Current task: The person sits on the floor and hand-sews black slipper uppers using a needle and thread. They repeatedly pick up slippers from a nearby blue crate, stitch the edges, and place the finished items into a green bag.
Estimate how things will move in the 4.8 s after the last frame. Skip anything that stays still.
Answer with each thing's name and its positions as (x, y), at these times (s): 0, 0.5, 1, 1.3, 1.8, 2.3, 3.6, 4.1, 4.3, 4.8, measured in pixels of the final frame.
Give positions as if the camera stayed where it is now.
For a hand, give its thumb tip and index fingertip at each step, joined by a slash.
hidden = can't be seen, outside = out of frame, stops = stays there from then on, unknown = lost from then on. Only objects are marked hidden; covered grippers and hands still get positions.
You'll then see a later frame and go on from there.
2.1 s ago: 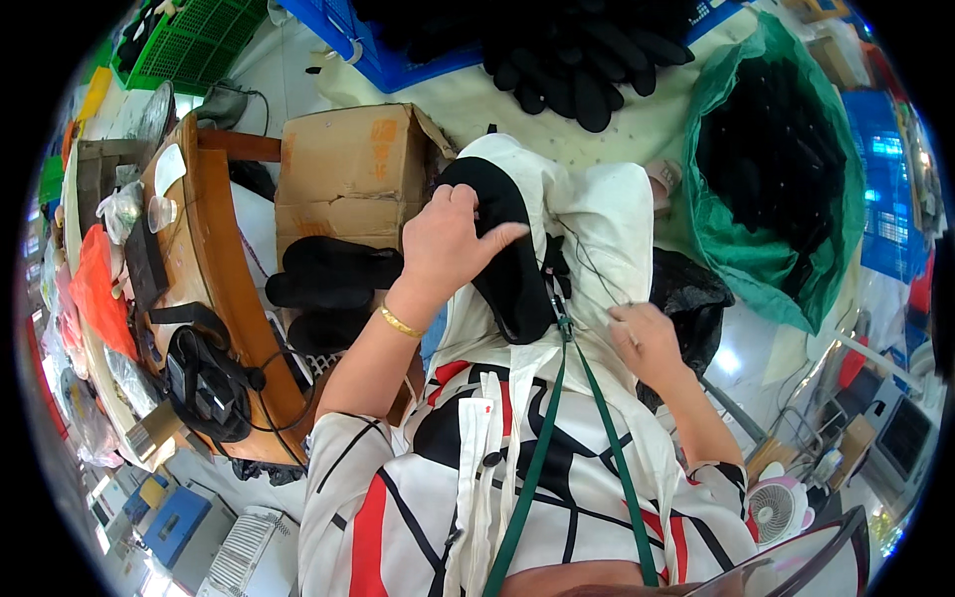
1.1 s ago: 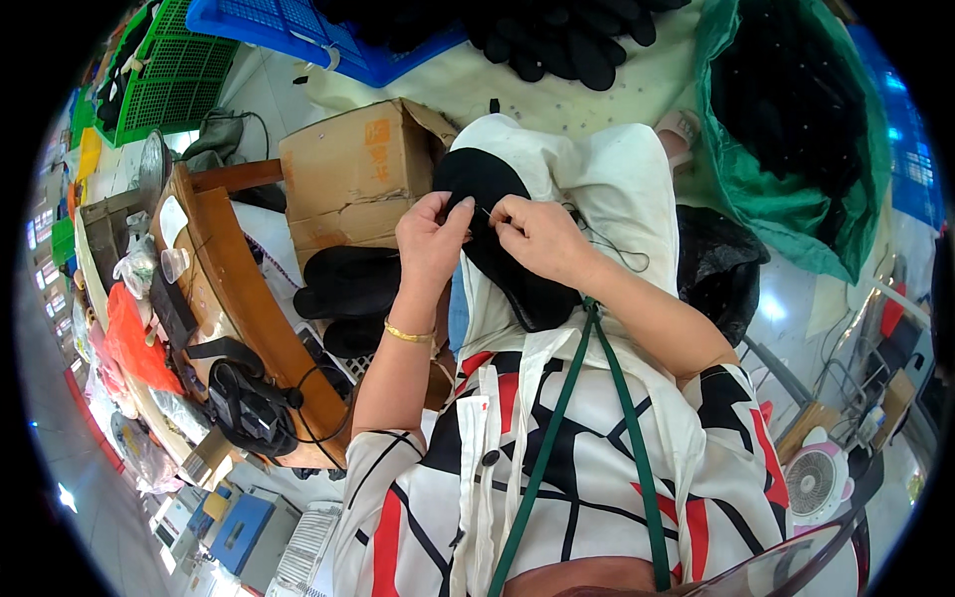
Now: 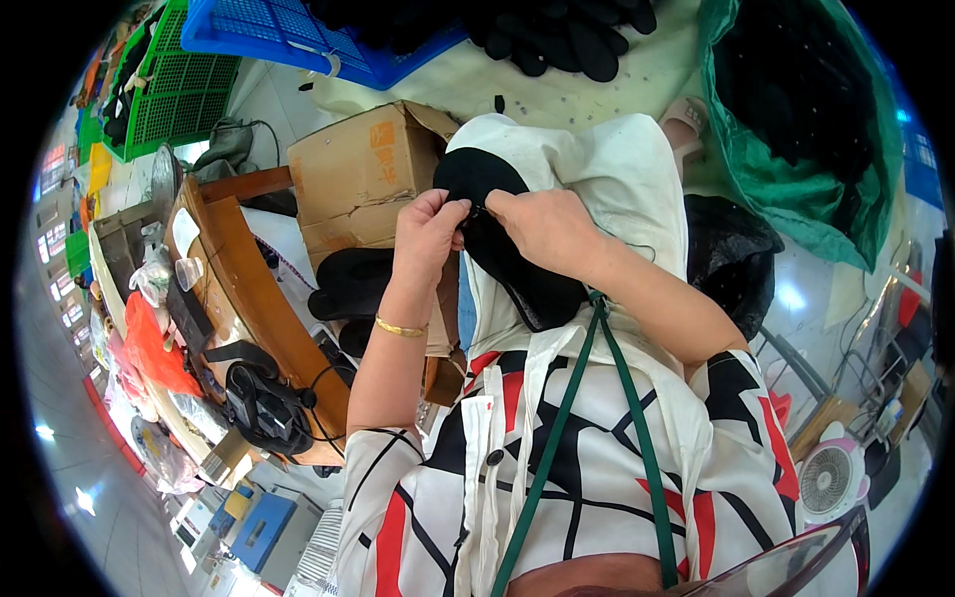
sewing needle with black thread: (482, 207) (483, 207) (483, 207) (483, 203) (502, 195) (481, 194) (565, 154) (540, 138) (510, 151) (522, 190)
left hand: (466, 200)/(463, 209) (467, 198)/(463, 209) (468, 199)/(463, 211) (467, 195)/(465, 204) (493, 191)/(490, 200) (481, 175)/(494, 198) (471, 215)/(462, 193) (485, 218)/(474, 179) (497, 217)/(478, 180) (503, 209)/(488, 178)
right hand: (512, 219)/(508, 213) (505, 216)/(506, 212) (513, 216)/(509, 212) (505, 212)/(503, 206) (507, 196)/(509, 187) (484, 192)/(487, 185) (590, 176)/(575, 150) (547, 140)/(563, 146) (530, 122)/(518, 139) (526, 201)/(529, 218)

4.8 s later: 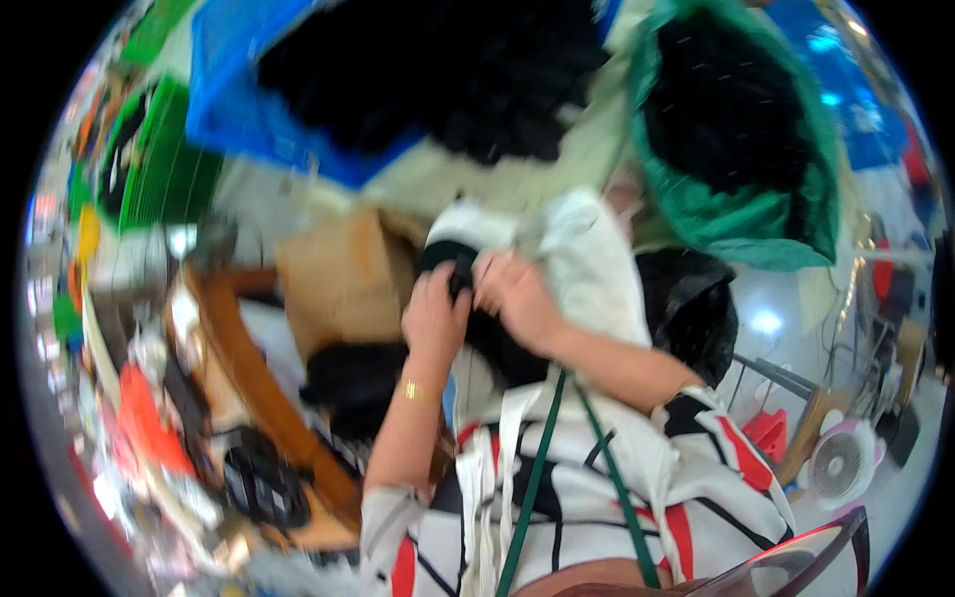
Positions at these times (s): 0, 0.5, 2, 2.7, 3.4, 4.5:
black cloth slipper: (480, 310) (492, 325) (518, 339) (516, 340) (526, 330) (524, 333)
sewing needle with black thread: (476, 269) (525, 247) (679, 309) (528, 300) (762, 317) (817, 323)
left hand: (466, 292)/(451, 266) (482, 293)/(492, 275) (531, 307)/(527, 314) (516, 304)/(515, 304) (513, 294)/(514, 299) (527, 289)/(515, 272)
right hand: (480, 277)/(485, 292) (536, 240)/(529, 261) (681, 325)/(683, 314) (540, 304)/(546, 301) (775, 313)/(776, 316) (812, 328)/(816, 321)

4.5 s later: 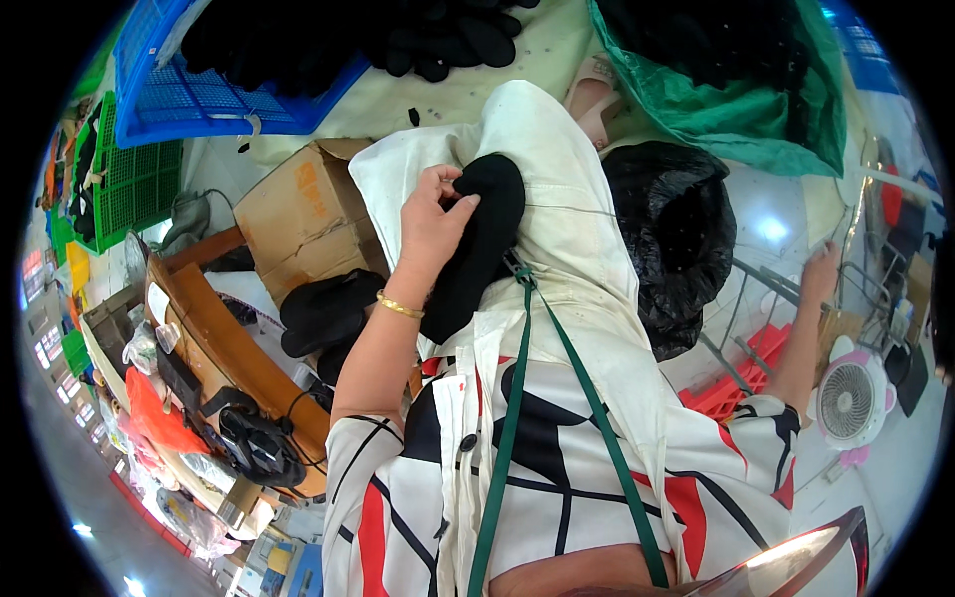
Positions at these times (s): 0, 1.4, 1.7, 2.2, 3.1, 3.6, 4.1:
sewing needle with black thread: (828, 243) (472, 211) (492, 199) (840, 215) (908, 194) (732, 115) hidden
left hand: (472, 198)/(457, 180) (461, 214)/(466, 218) (473, 216)/(472, 219) (476, 218)/(470, 219) (484, 212)/(478, 218) (479, 202)/(473, 200) (466, 194)/(462, 194)
right hand: (822, 248)/(826, 241) (493, 211)/(489, 207) (502, 201)/(500, 201) (860, 222)/(855, 223) unknown

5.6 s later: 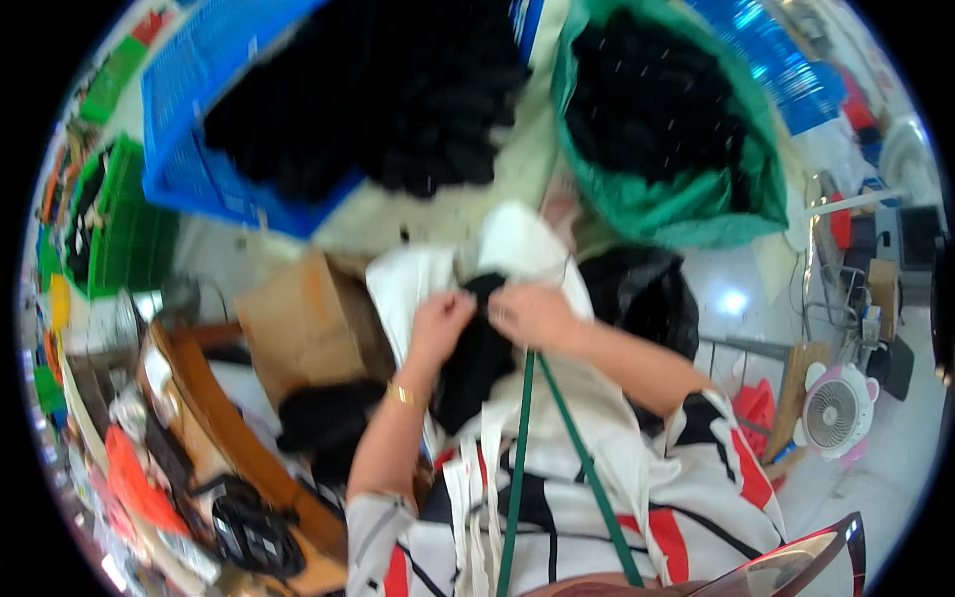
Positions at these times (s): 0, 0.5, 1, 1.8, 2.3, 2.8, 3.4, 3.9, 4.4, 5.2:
black cloth slipper: (472, 355) (473, 352) (477, 351) (476, 340) (481, 330) (435, 320) (484, 290) hidden hidden hidden
sewing needle with black thread: hidden hidden hidden (766, 269) (570, 243) hidden hidden hidden (549, 257) hidden
thread snips on a green strap: (497, 309) (513, 341) (514, 357) stops
left hand: (471, 303)/(466, 309) (474, 307)/(473, 309) (481, 325)/(478, 324) (482, 351)/(467, 350) (484, 350)/(472, 342) (461, 335)/(454, 330) (453, 328)/(449, 316) (478, 321)/(473, 306) (490, 326)/(487, 318) (468, 318)/(470, 308)
right hand: (496, 318)/(503, 314) (514, 330)/(519, 316) (533, 317)/(534, 310) (779, 266)/(777, 269) (576, 246)/(574, 244) (481, 297)/(488, 298) (536, 258)/(524, 273) (617, 193)/(608, 195) (554, 254)/(546, 258) (494, 301)/(489, 296)

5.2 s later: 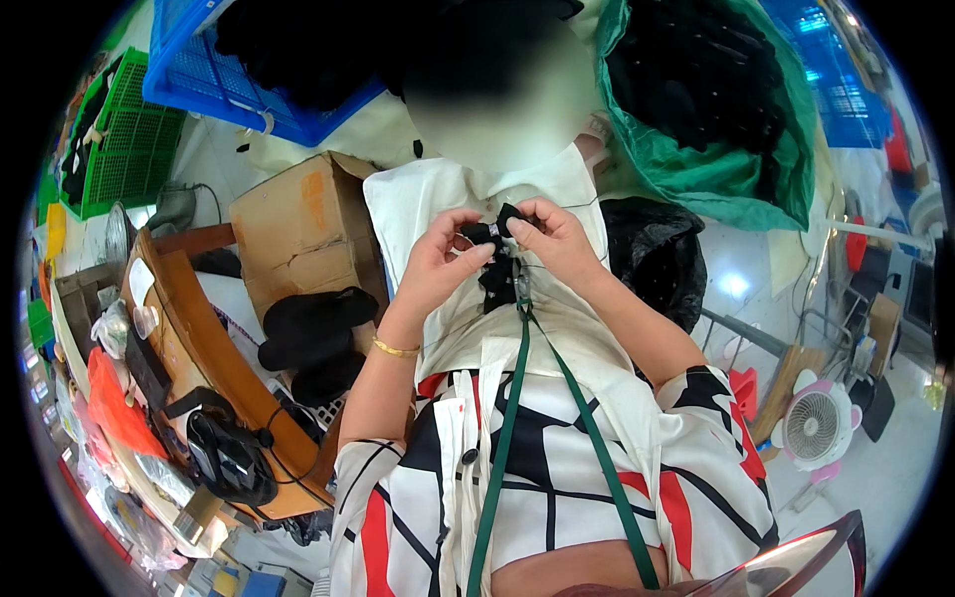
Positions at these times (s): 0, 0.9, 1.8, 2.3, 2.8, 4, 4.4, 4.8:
sewing needle with black thread: hidden (491, 261) (494, 285) (494, 301) (500, 299) (837, 203) (647, 173) (501, 249)
small black bow with rhinestone: (494, 228) (483, 263) (487, 289) (489, 303) (491, 302) (435, 275) (456, 274) (338, 280)
left hand: (481, 240)/(485, 229) (482, 274)/(480, 259) (478, 295)/(482, 277) (486, 311)/(488, 293) (495, 312)/(494, 297) (437, 280)/(433, 271) (469, 279)/(467, 272) (345, 275)/(338, 288)
right hand: (512, 226)/(507, 219) (513, 265)/(507, 255) (525, 285)/(510, 280) (516, 299)/(507, 297) (503, 286)/(494, 274) (833, 198)/(841, 207) (649, 183)/(649, 166) (500, 257)/(502, 251)

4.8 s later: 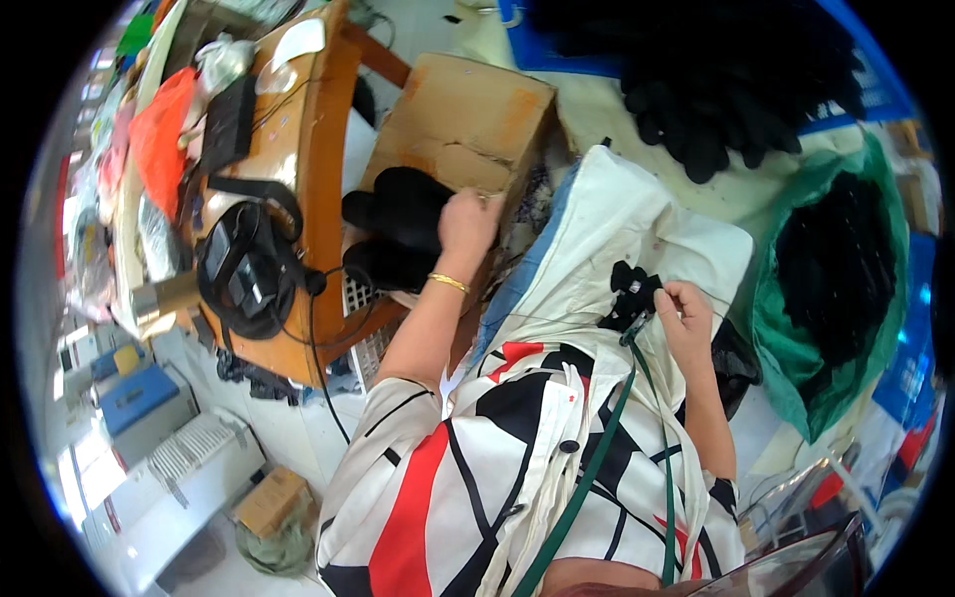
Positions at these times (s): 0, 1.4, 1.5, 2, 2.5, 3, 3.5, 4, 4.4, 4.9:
black cloth slipper: (422, 200) (576, 253) (582, 253) (585, 260) (583, 260) (582, 262) (578, 261) (573, 265) (595, 257) (642, 272)
sewing needle with black thread: (660, 291) (615, 284) (615, 289) (639, 273) (633, 272) (629, 274) (631, 263) (651, 278) (853, 295) (866, 437)
small black bow with rhinestone: (486, 199) (570, 270) (576, 263) (598, 257) (597, 256) (599, 257) (597, 268) (602, 276) (613, 257) hidden
left hand: (500, 199)/(479, 204) (602, 278)/(602, 260) (605, 268)/(607, 264) (632, 265)/(623, 261) (630, 267)/(624, 261) (627, 266)/(622, 267) (628, 276)/(629, 272) (634, 288)/(636, 276) (645, 281)/(644, 265) (658, 312)/(674, 296)
right hand: (655, 297)/(658, 293) (615, 300)/(613, 296) (617, 306)/(616, 300) (645, 290)/(640, 289) (643, 292)/(635, 286) (637, 294)/(634, 285) (643, 277)/(647, 274) (659, 253)/(658, 254) (865, 300)/(862, 299) (878, 439)/(875, 434)

